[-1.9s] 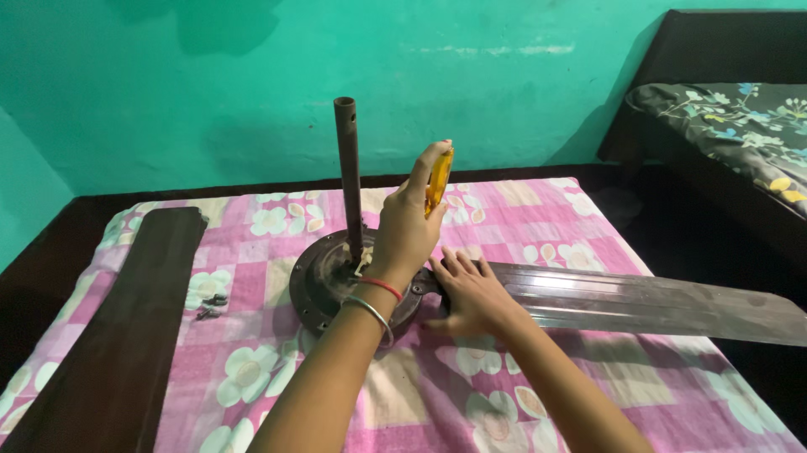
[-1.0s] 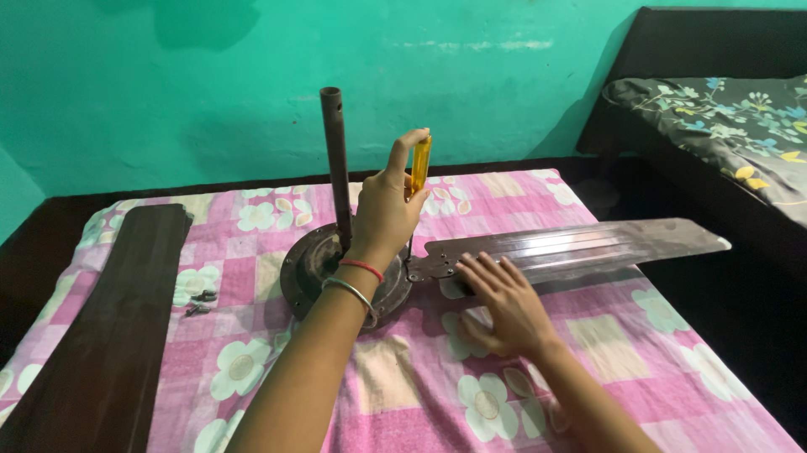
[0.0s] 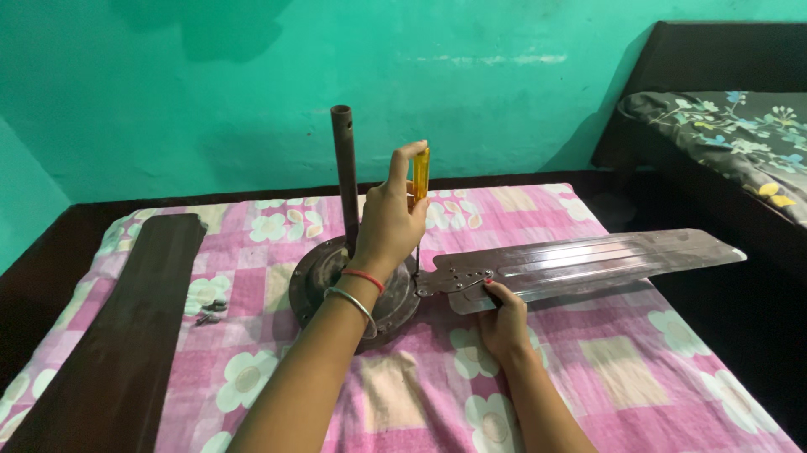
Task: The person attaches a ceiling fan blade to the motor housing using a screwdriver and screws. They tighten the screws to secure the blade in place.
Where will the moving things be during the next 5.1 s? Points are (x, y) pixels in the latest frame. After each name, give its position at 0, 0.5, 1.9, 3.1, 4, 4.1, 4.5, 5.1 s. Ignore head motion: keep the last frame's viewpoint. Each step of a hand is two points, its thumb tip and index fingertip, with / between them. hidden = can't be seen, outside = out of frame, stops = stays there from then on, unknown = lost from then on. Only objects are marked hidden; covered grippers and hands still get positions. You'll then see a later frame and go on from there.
yellow-handled screwdriver: (420, 194) (439, 196) (417, 192) (424, 191) (427, 193) (427, 192) (427, 190) (434, 193)
left hand: (429, 195)/(418, 144) (451, 196)/(453, 144) (428, 191)/(420, 138) (439, 189)/(434, 135) (440, 191)/(434, 138) (432, 190)/(433, 137) (440, 192)/(434, 137) (450, 192)/(441, 139)

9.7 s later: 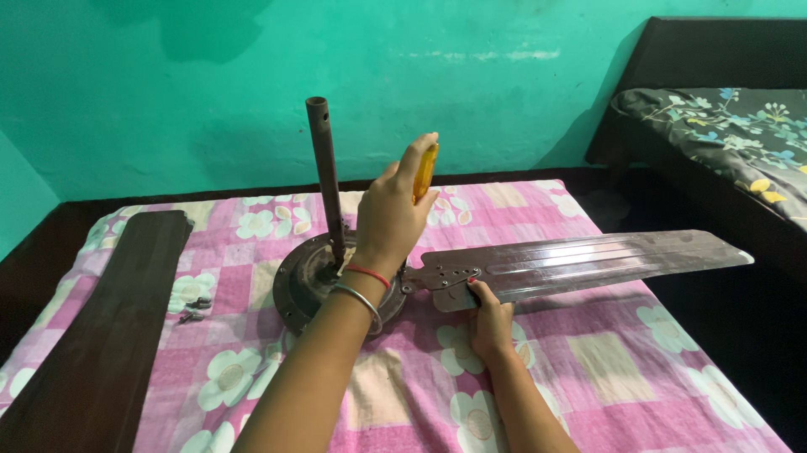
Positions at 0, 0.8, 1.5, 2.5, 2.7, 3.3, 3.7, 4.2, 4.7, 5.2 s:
left hand: (439, 190)/(430, 133) (424, 190)/(425, 135) (417, 189)/(410, 133) (429, 185)/(419, 130) (422, 184)/(422, 131) (423, 184)/(424, 129) (429, 188)/(419, 132) (424, 182)/(416, 130) (424, 183)/(421, 129) (430, 185)/(421, 130)

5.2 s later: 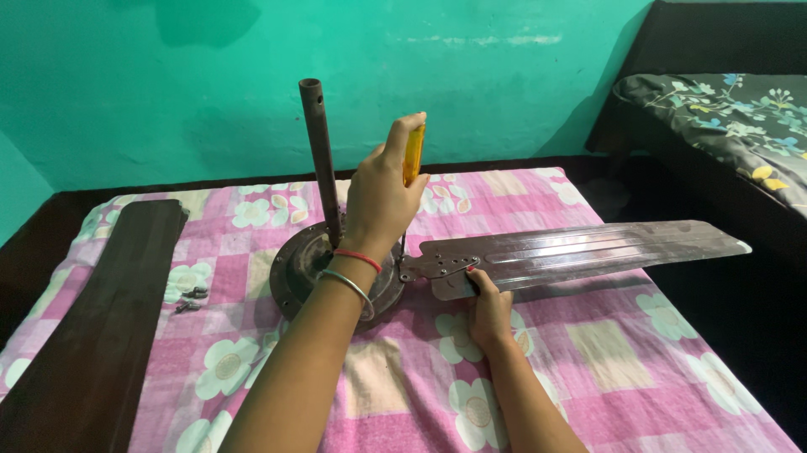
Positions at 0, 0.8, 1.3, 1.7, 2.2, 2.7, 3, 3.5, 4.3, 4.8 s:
brown ceiling fan blade: (579, 252) (578, 252) (580, 252) (577, 250) (578, 252) (577, 253) (577, 253) (579, 252) (578, 252) (563, 262)

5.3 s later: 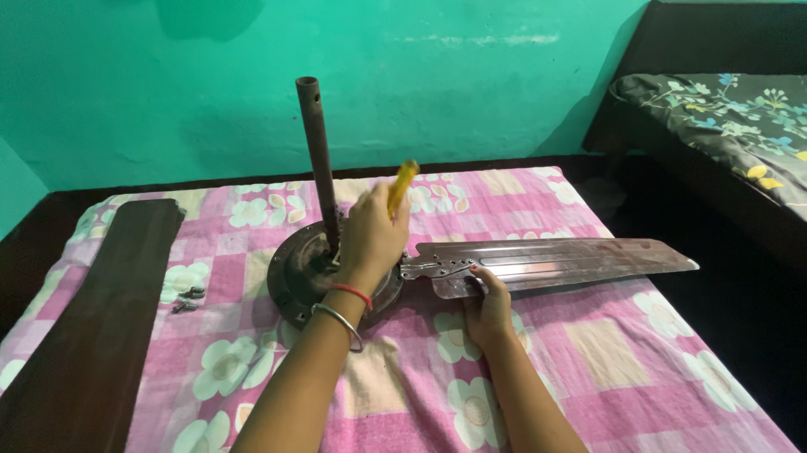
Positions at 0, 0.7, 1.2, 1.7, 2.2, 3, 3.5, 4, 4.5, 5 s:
yellow-handled screwdriver: (396, 201) (402, 244) (233, 275) (167, 306) (149, 314) (190, 324) (215, 331) (238, 338) stops
brown ceiling fan blade: (557, 262) (559, 267) (552, 267) (547, 263) (547, 263) (547, 263) (547, 263) (565, 263) (553, 266) (530, 247)
left hand: (406, 200)/(394, 196) (404, 247)/(397, 248) (243, 275)/(236, 271) (179, 309)/(170, 307) (158, 312)/(151, 316) (193, 303)/(189, 307) (256, 296)/(244, 298) (431, 272)/(419, 273) (503, 243)/(481, 244) (487, 237)/(465, 247)
right hand: (476, 269)/(471, 266) (485, 267)/(492, 268) (458, 272)/(534, 280) (263, 338)/(251, 320) (189, 329)/(179, 314) (207, 355)/(205, 327) (442, 265)/(462, 242) (542, 271)/(587, 280) (535, 268)/(570, 268) (526, 268)/(549, 255)

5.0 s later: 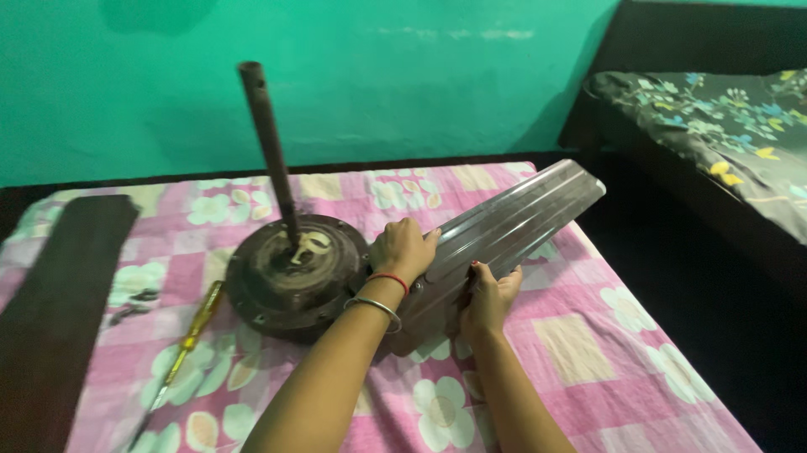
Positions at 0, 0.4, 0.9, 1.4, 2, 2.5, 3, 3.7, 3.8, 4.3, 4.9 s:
brown ceiling fan blade: (485, 240) (431, 226) (257, 162) outside outside outside outside stops
round fan motor housing with downrod: (299, 273) (299, 273) (299, 273) (299, 273) (299, 273) (299, 273) (299, 273) (281, 276) stops
left hand: (439, 232)/(418, 242) (385, 248)/(348, 268) (150, 263)/(96, 327) outside outside outside (75, 329)/(56, 316) (229, 304)/(201, 287) (225, 301)/(198, 284) (230, 300)/(199, 289) (208, 292)/(216, 301)
right hand: (478, 262)/(501, 249) (432, 264)/(446, 243) (243, 263)/(278, 202) outside outside (5, 359)/(26, 310) (144, 335)/(118, 319) (348, 281)/(356, 262) (343, 285)/(353, 265) (335, 291)/(353, 255) (335, 293)/(356, 262)

